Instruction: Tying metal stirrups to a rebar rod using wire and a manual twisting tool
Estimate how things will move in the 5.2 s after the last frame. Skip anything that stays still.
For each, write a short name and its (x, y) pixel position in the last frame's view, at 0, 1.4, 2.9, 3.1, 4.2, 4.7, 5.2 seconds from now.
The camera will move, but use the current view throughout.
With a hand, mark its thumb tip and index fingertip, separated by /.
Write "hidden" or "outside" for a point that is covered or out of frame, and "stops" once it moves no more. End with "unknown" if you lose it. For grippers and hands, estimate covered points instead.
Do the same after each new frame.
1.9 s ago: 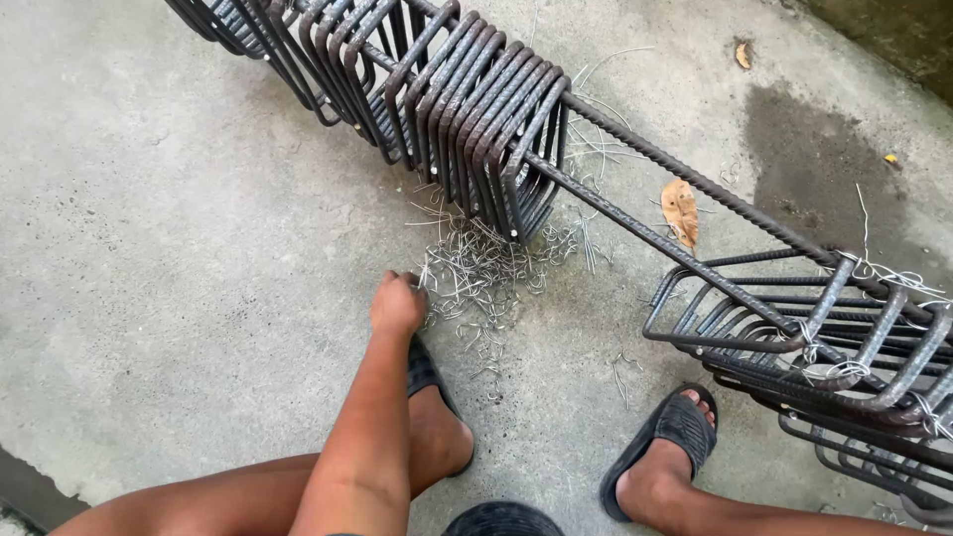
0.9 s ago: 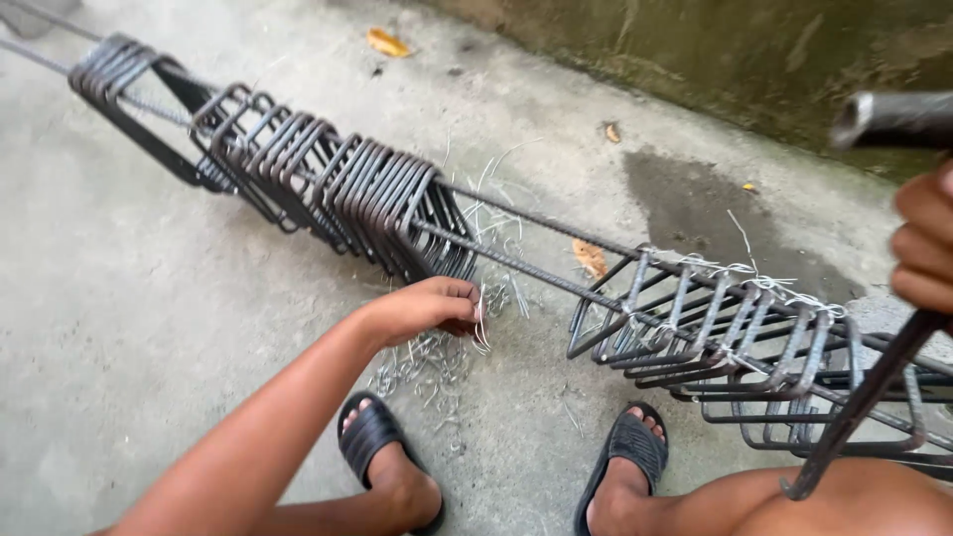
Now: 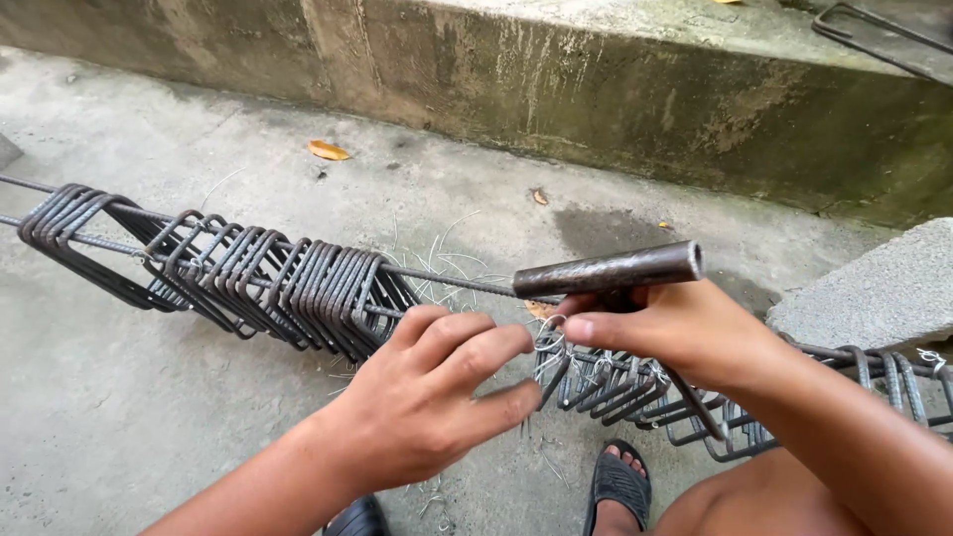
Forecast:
T-handled metal wire twisting tool: (614, 274) (583, 264) (577, 323) (567, 298) (529, 331) (580, 290) (617, 271)
folded silver tie wire: (548, 331) (496, 312) (504, 352) (502, 314) hidden (483, 328) (454, 341)
left hand: (509, 410)/(535, 384) (481, 280)/(476, 337) (502, 357)/(507, 383) (493, 317)/(498, 357) (500, 361)/(523, 387) (499, 351)/(511, 392) (454, 315)/(452, 362)
right hand: (578, 331)/(564, 316) (532, 304)/(533, 293) (522, 367)/(530, 374) (507, 326)/(532, 342) (482, 359)/(513, 373) (504, 323)/(512, 312) (542, 291)/(533, 243)

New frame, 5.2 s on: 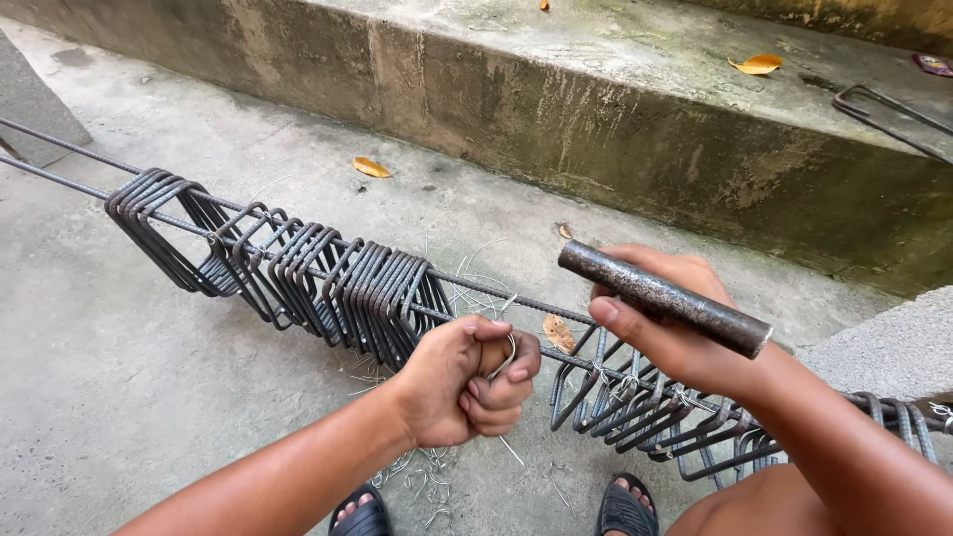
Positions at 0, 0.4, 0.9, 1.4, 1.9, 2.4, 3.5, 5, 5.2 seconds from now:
T-handled metal wire twisting tool: (664, 299) (628, 308) (600, 274) (582, 273) (572, 280) (604, 285) (637, 293) (631, 278) (639, 262)
folded silver tie wire: (508, 350) (557, 367) (556, 333) (544, 327) hidden hidden hidden (567, 346) (579, 346)
left hand: (507, 327)/(505, 368) (571, 346)/(559, 389) (576, 356)/(576, 392) (560, 346)/(532, 388) (536, 348)/(518, 378) (553, 313)/(543, 359) (563, 356)/(565, 391) (562, 350)/(561, 384) (569, 347)/(570, 395)
right hand: (595, 311)/(585, 269) (541, 321)/(532, 317) (542, 282)/(537, 316) (533, 292)/(524, 306) (497, 308)/(500, 308) (521, 281)/(521, 283) (583, 303)/(583, 328) (609, 280)/(588, 326) (633, 245)/(615, 313)

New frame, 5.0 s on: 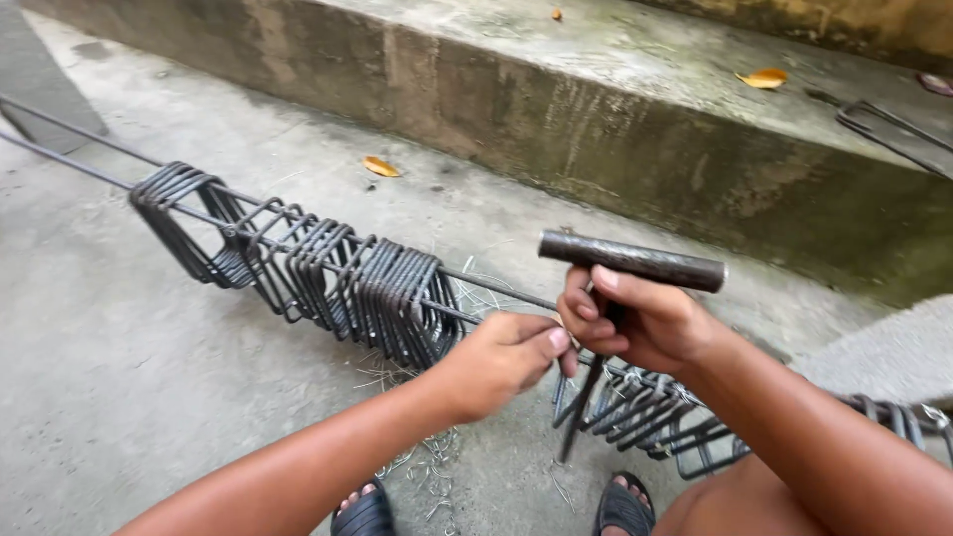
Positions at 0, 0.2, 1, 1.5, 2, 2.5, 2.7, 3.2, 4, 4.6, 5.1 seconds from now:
T-handled metal wire twisting tool: (628, 264) (636, 248) (569, 322) (555, 356) (622, 300) (581, 328) (548, 339) (614, 294) (574, 318) (670, 333) (765, 363)
folded silver tie wire: (566, 331) (577, 330) (522, 324) (537, 330) (555, 338) (535, 336) (537, 328) (543, 310) (534, 327) (533, 354) (619, 372)
left hand: (560, 335)/(559, 368) (568, 330)/(569, 377) (505, 341)/(485, 358) (497, 367)/(483, 374) (544, 340)/(530, 347) (524, 334)/(515, 373) (523, 338)/(519, 371) (517, 325)/(517, 360) (514, 342)/(511, 374) (406, 297)/(392, 301) (409, 290)/(402, 295)
right hand: (607, 266)/(586, 311) (631, 231)/(612, 298) (548, 312)/(557, 317) (531, 359)/(537, 347) (577, 317)/(558, 338) (552, 330)/(559, 346) (565, 339)/(564, 346) (566, 302)/(567, 301) (591, 322)/(566, 312) (642, 349)/(625, 343) (704, 365)/(708, 366)

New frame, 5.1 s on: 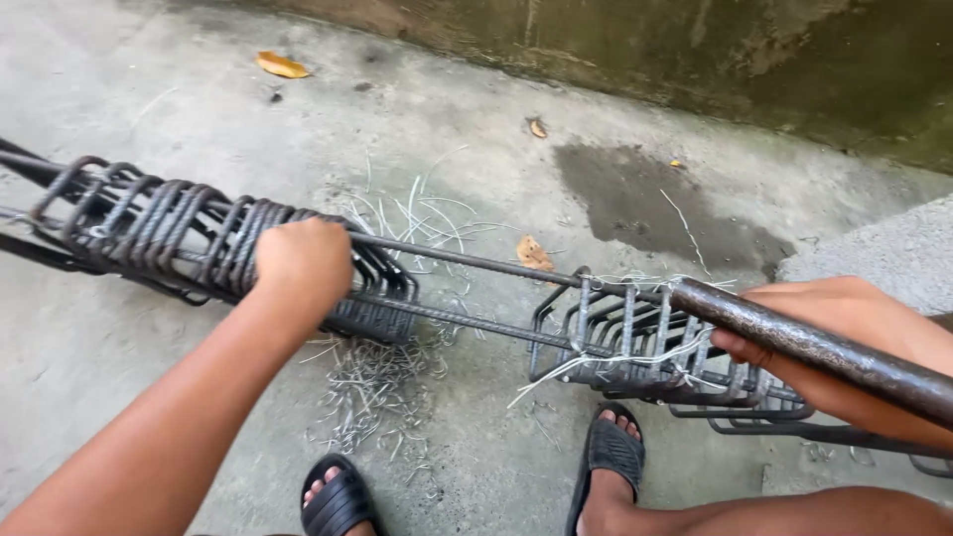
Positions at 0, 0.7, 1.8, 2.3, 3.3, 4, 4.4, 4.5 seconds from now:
T-handled metal wire twisting tool: (816, 350) (822, 336) (846, 338) (857, 335) (819, 332) (722, 333) (759, 331) (783, 321)
folded silver tie wire: (610, 360) (643, 350) (638, 339) (643, 335) (616, 351) (533, 383) (571, 374) (584, 357)
rectangular steel stirrup: (375, 283) (516, 322) (519, 323) (518, 322) (522, 330) stops
left hand: (329, 258)/(321, 263) (518, 306)/(489, 314) (527, 301)/(505, 314) (526, 300)/(503, 317) (515, 262)/(513, 306) (398, 282)/(422, 316) (497, 292)/(493, 320) (511, 293)/(502, 308)
right hand: (728, 351)/(731, 349) (756, 343)/(766, 363) (757, 329)/(781, 361) (766, 326)/(792, 362) (740, 348)/(762, 362) (661, 365)/(669, 365) (691, 353)/(744, 368) (707, 343)/(748, 362)

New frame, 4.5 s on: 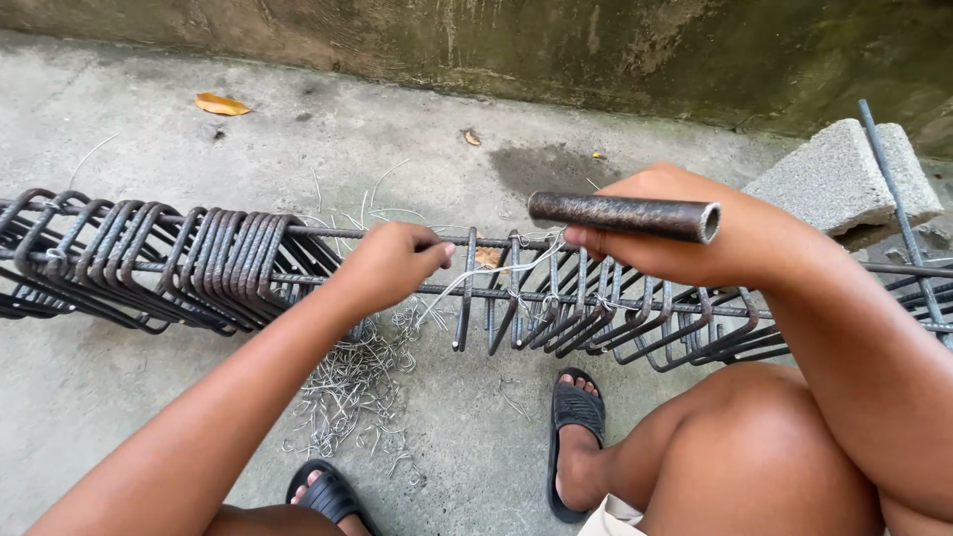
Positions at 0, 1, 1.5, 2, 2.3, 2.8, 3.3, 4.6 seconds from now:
T-handled metal wire twisting tool: (624, 216) (793, 105) (754, 121) (743, 133) (748, 133) (771, 115) (761, 119) (760, 113)
folded silver tie wire: (494, 270) (605, 66) (526, 52) (509, 55) (513, 52) (578, 69) (555, 61) (538, 49)
left hand: (447, 250)/(443, 267) (514, 264)/(486, 280) (513, 261)/(492, 278) (511, 258)/(490, 281) (519, 259)/(488, 279) (466, 261)/(443, 273) (466, 259)/(447, 274) (496, 234)/(470, 257)
right hand: (576, 240)/(612, 254) (703, 96)/(682, 145) (664, 115)/(651, 155) (649, 125)/(638, 172) (653, 123)/(643, 168) (680, 107)/(662, 150) (672, 109)/(657, 149) (666, 106)/(655, 148)

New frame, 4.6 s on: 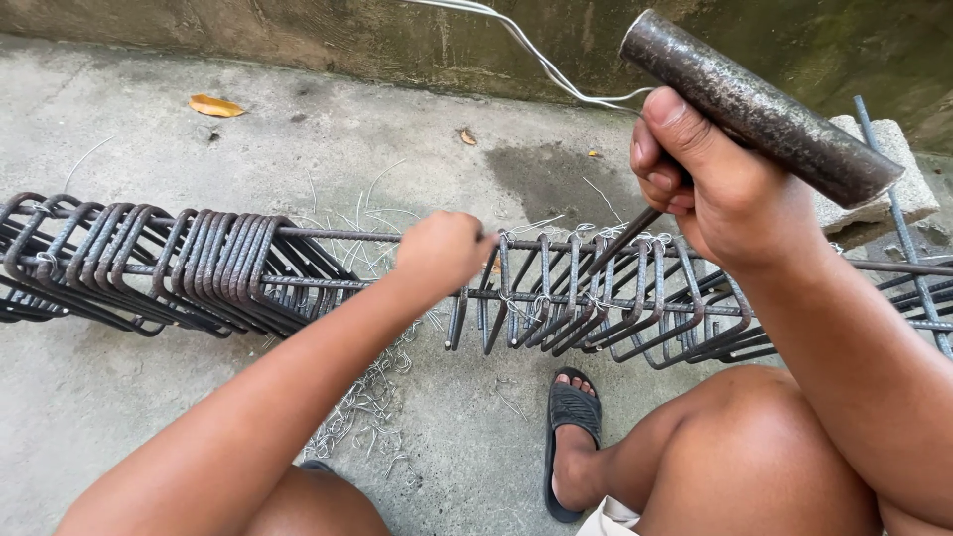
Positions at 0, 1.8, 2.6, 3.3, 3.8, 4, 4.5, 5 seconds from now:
T-handled metal wire twisting tool: (758, 112) (745, 61) (562, 163) (553, 214) (458, 287) (431, 297) (518, 181) (508, 173)
folded silver tie wire: (529, 48) (566, 40) (451, 233) (458, 244) (443, 241) (437, 240) (422, 237) (400, 243)
rectangular steel stirrup: (460, 298) (439, 315) stops
right hand: (661, 104)/(650, 149) (633, 50)/(630, 101) (494, 206)/(520, 235) (509, 234)/(500, 248) (484, 254)/(477, 252) (463, 266)/(456, 258) (470, 198)/(490, 237) (450, 198)/(477, 233)

